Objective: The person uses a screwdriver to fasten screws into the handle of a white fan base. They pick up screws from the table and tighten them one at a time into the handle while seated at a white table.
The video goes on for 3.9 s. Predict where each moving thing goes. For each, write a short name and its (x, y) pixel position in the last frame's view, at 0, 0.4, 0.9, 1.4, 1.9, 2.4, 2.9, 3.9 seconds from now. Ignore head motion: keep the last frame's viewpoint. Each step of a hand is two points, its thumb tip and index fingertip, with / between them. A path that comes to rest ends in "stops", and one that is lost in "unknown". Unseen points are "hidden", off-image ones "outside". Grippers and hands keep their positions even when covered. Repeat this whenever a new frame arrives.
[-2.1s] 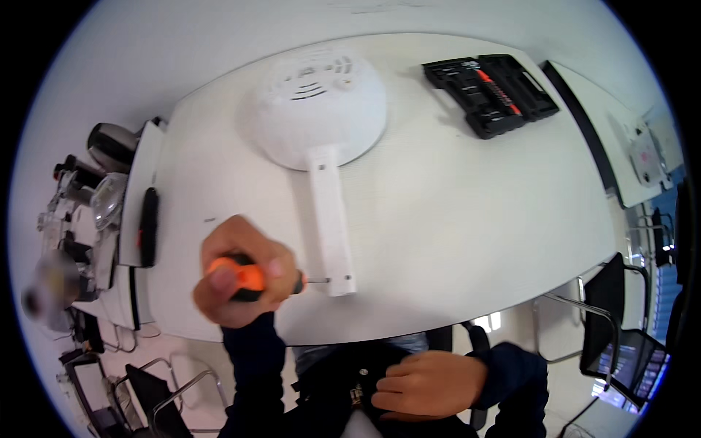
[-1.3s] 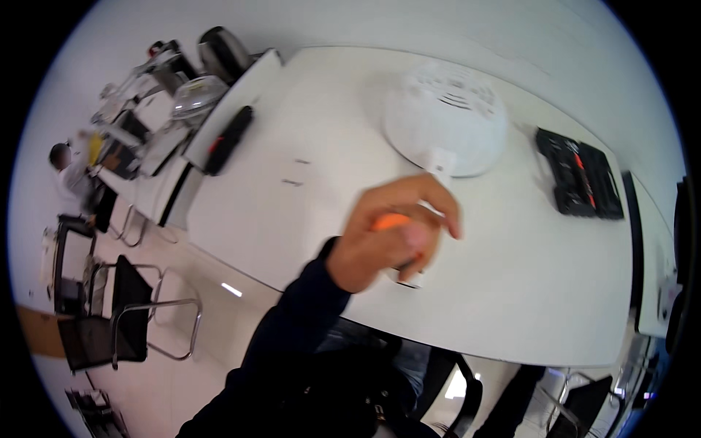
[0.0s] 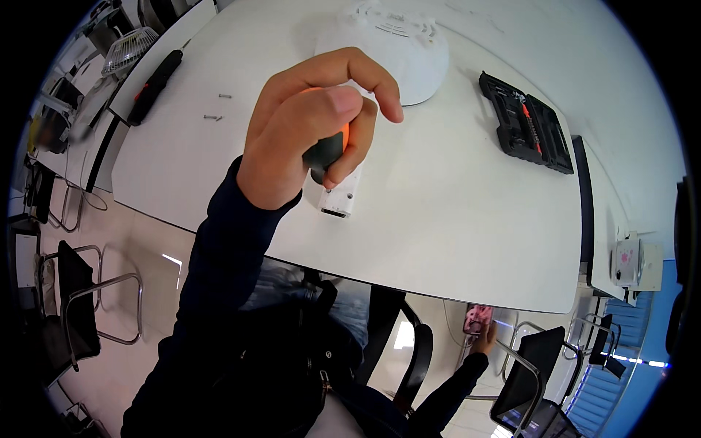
orange and black screwdriver: (326, 148) (327, 158) (302, 141) (306, 141) (330, 151) (311, 152) (312, 161) (313, 125)
smartphone: (476, 320) (426, 302) (387, 299) (383, 300) (382, 299) (375, 292) (383, 294) hidden
left hand: (341, 84)/(384, 110) (342, 91)/(390, 115) (267, 77)/(369, 97) (267, 80)/(356, 96) (320, 95)/(373, 114) (305, 98)/(366, 118) (259, 105)/(361, 126) (354, 129)/(386, 154)
right hand: (487, 318)/(488, 316) (437, 295)/(440, 290) (396, 284)/(402, 274) (386, 296)/(391, 281) (373, 309)/(373, 290) (373, 286)/(377, 273) (375, 293)/(392, 277) (368, 298)/(378, 272)

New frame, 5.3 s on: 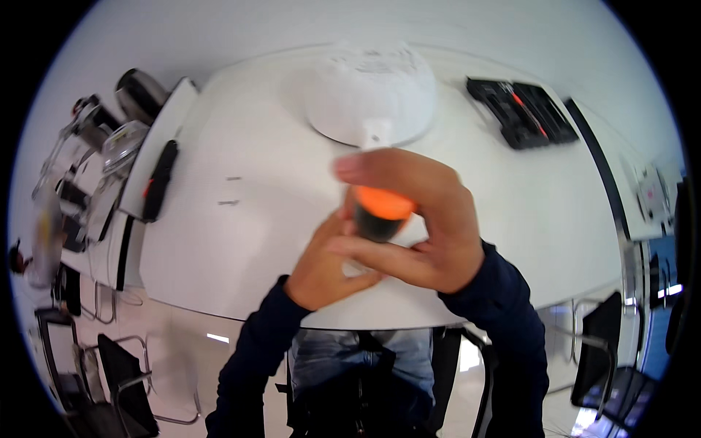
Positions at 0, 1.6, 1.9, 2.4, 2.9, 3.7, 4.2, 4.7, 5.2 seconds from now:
orange and black screwdriver: (380, 214) (373, 183) (378, 177) (330, 196) (327, 186) (326, 188) (322, 189) (331, 196) (359, 199)
smartphone: hidden hidden hidden (504, 320) (508, 312) (509, 316) (507, 315) (515, 310) hidden
left hand: (380, 273)/(377, 235) (393, 179)/(390, 166) (393, 155)/(406, 175) (268, 106)/(289, 128) (266, 90)/(289, 113) (264, 94)/(287, 116) (256, 95)/(281, 117) (266, 105)/(287, 125) (341, 117)/(353, 136)
right hand: (334, 253)/(333, 169) (418, 241)/(420, 206) (462, 273)/(473, 237) (489, 341)/(520, 320) (491, 331)/(525, 312) (493, 329)/(525, 313) (493, 328)/(524, 312) (499, 317)/(533, 301) (514, 257)/(532, 241)

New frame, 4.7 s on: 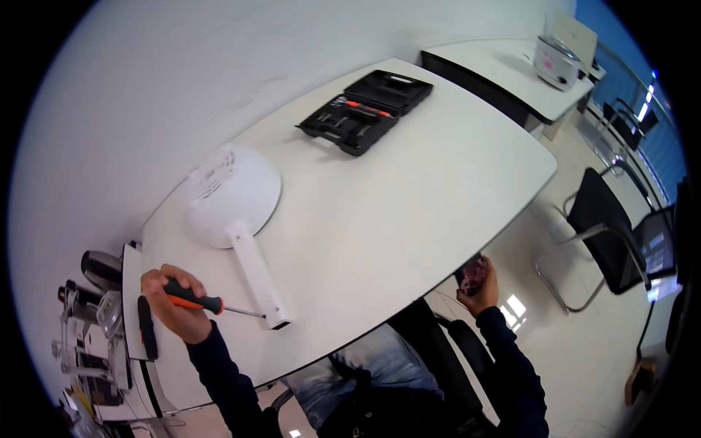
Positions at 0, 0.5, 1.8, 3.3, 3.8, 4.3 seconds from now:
orange and black screwdriver: (202, 301) (205, 299) (193, 284) (189, 292) (179, 280) (191, 304)
left hand: (146, 281)/(164, 280) (176, 266)/(189, 268) (191, 271)/(205, 280) (207, 333)/(212, 291) (202, 296)/(194, 264) (199, 338)/(211, 294)
right hand: (460, 290)/(484, 256) (455, 227)/(463, 201) (471, 226)/(478, 207) (190, 311)/(174, 298) (188, 288)/(167, 280) (192, 309)/(167, 292)

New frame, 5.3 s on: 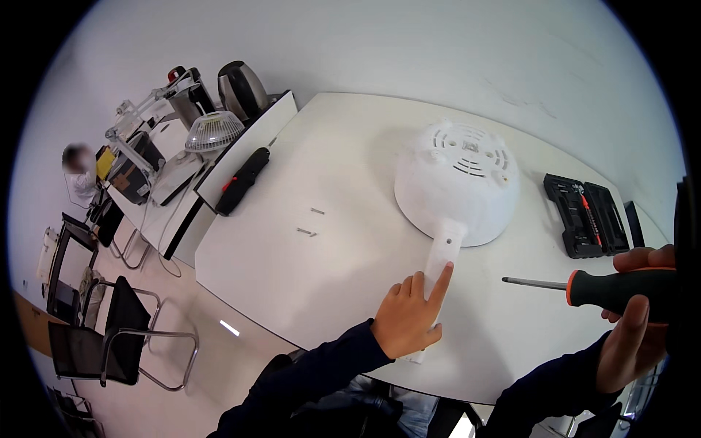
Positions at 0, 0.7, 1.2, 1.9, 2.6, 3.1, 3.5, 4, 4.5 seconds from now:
orange and black screwdriver: (602, 290) (610, 284) (601, 288) (601, 314) (602, 329) (604, 329) (604, 335) (601, 335) (578, 310)
small silver screw: (313, 234) hidden hidden (423, 333) (426, 346) (430, 344) (436, 346) hidden hidden
left hand: (432, 323)/(445, 263) (318, 243)/(320, 233) (310, 242)/(311, 236) (412, 340)/(412, 320) (410, 352)/(420, 328) (414, 350)/(425, 322) (414, 353)/(431, 325) (412, 354)/(432, 328) (418, 328)/(428, 311)
right hand: (612, 314)/(659, 238) (622, 322)/(657, 260) (614, 336)/(646, 250) unknown

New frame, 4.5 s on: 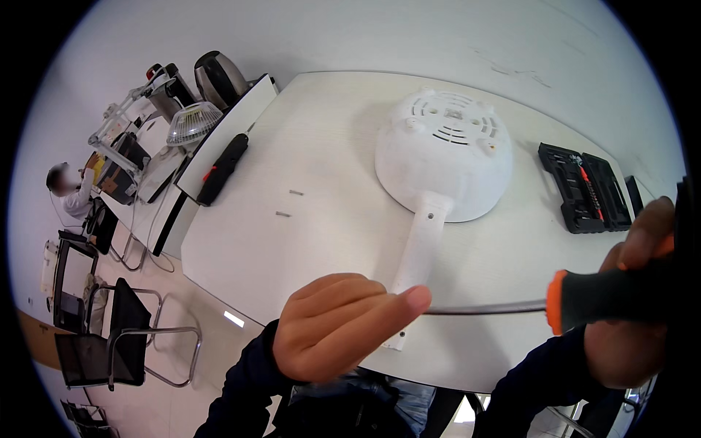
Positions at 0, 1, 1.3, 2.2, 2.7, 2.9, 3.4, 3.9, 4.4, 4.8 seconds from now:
orange and black screwdriver: (586, 299) (511, 153) (491, 152) (461, 142) (446, 126) (447, 135) (447, 131) (461, 142) (479, 144) (460, 147)
left hand: (396, 315)/(403, 297) (484, 155)/(489, 119) (486, 163)/(483, 122) (483, 156)/(454, 109) (458, 142)/(424, 96) (458, 144)/(440, 98) (453, 142)/(443, 108) (467, 147)/(449, 110) (481, 146)/(455, 119) (469, 152)/(463, 122)

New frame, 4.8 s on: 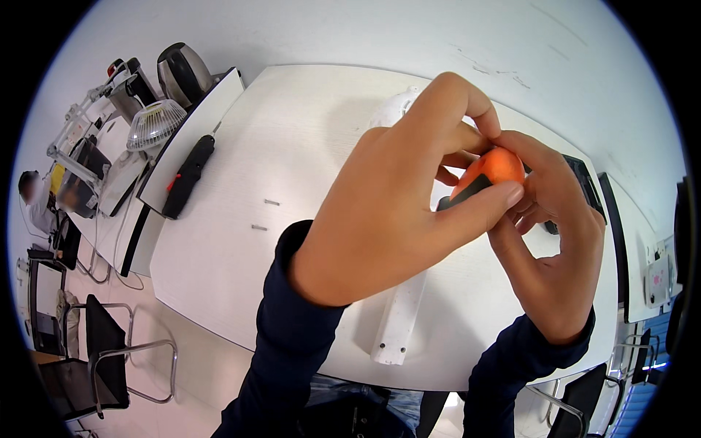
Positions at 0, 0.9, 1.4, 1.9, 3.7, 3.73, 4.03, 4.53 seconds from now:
orange and black screwdriver: (487, 180) (490, 189) (496, 190) (500, 195) (500, 176) (502, 177) (487, 174) (488, 186)
left hand: (502, 190)/(495, 155) (516, 212)/(495, 106) (511, 213)/(503, 111) (509, 213)/(515, 113) (523, 197)/(489, 126) (521, 197)/(487, 127) (509, 192)/(488, 120) (528, 212)/(486, 126)
right hand: (490, 213)/(498, 164) (488, 216)/(505, 169) (493, 215)/(510, 167) (505, 222)/(515, 166) (489, 200)/(517, 165) (488, 199)/(518, 165) (479, 210)/(495, 151) (484, 220)/(502, 162)

